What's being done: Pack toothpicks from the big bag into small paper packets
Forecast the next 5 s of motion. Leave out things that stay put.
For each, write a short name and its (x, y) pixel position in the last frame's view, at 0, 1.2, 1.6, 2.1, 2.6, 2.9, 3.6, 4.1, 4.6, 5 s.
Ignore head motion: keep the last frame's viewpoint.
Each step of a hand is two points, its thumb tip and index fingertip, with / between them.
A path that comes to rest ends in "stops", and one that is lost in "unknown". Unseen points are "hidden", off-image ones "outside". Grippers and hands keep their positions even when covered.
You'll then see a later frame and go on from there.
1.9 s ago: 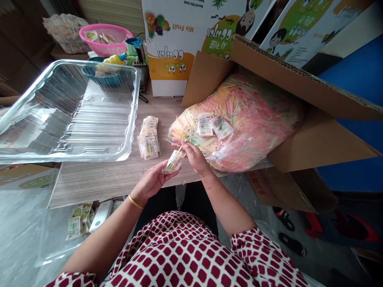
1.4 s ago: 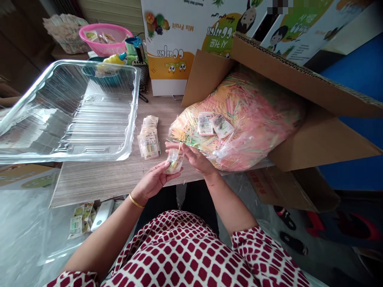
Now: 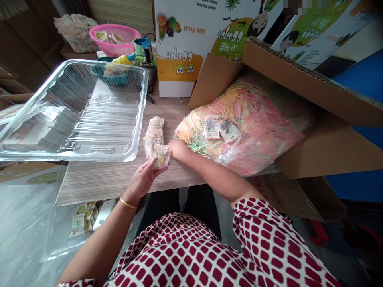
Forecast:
small toothpick packet: (161, 156) (169, 158) (170, 157) (172, 158) (164, 160) (164, 159) (167, 160) (167, 162) (165, 157) (155, 150)
left hand: (155, 159)/(162, 155) (162, 162)/(170, 158) (163, 163)/(170, 158) (165, 163)/(173, 158) (159, 163)/(166, 157) (157, 162)/(165, 157) (160, 161)/(168, 156) (167, 165)/(173, 156) (159, 165)/(158, 171) (159, 163)/(153, 162)
right hand: (169, 149)/(167, 150) (182, 143)/(184, 146) (179, 148)/(180, 148) (179, 147)/(167, 147) (170, 143)/(169, 142) (171, 139)/(172, 140) (176, 139)/(160, 136) (165, 151)/(162, 154) (168, 147)/(165, 149) (153, 137)/(152, 135)

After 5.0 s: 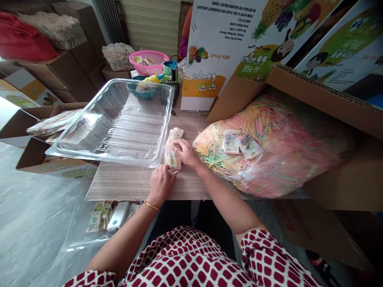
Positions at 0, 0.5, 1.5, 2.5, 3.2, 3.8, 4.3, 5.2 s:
stack of filled toothpick packets: (173, 144) (173, 150) (172, 160) (173, 160) (182, 163) (190, 161) (185, 167) (188, 172)
left hand: (177, 172)/(171, 171) (174, 167)/(162, 154) (175, 170)/(164, 154) unknown
right hand: (173, 147)/(172, 145) (165, 130)/(172, 129) (163, 147)/(170, 150) (180, 162)/(176, 149) (180, 171)/(181, 162) (191, 164)/(189, 154) (182, 174)/(188, 152) (185, 180)/(199, 154)

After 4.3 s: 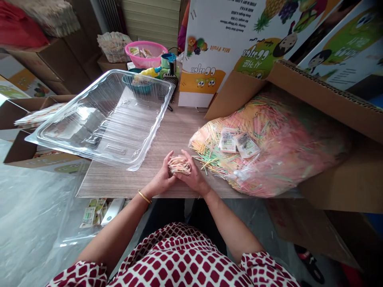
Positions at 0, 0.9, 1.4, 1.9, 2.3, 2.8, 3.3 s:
stack of filled toothpick packets: (180, 165) (183, 170) (187, 170) (184, 171) (182, 171) (202, 127) (148, 99)
large clear plastic tray: (109, 121) (109, 121) (109, 121) (109, 121) (109, 121) (109, 121) (137, 135)
left hand: (178, 174)/(172, 150) (185, 182)/(179, 155) (187, 183)/(186, 165) unknown
right hand: (176, 172)/(183, 150) (179, 178)/(195, 152) (182, 181)/(198, 154) (183, 183)/(179, 155) (186, 177)/(178, 167) (203, 133)/(205, 118) (146, 100)/(144, 91)

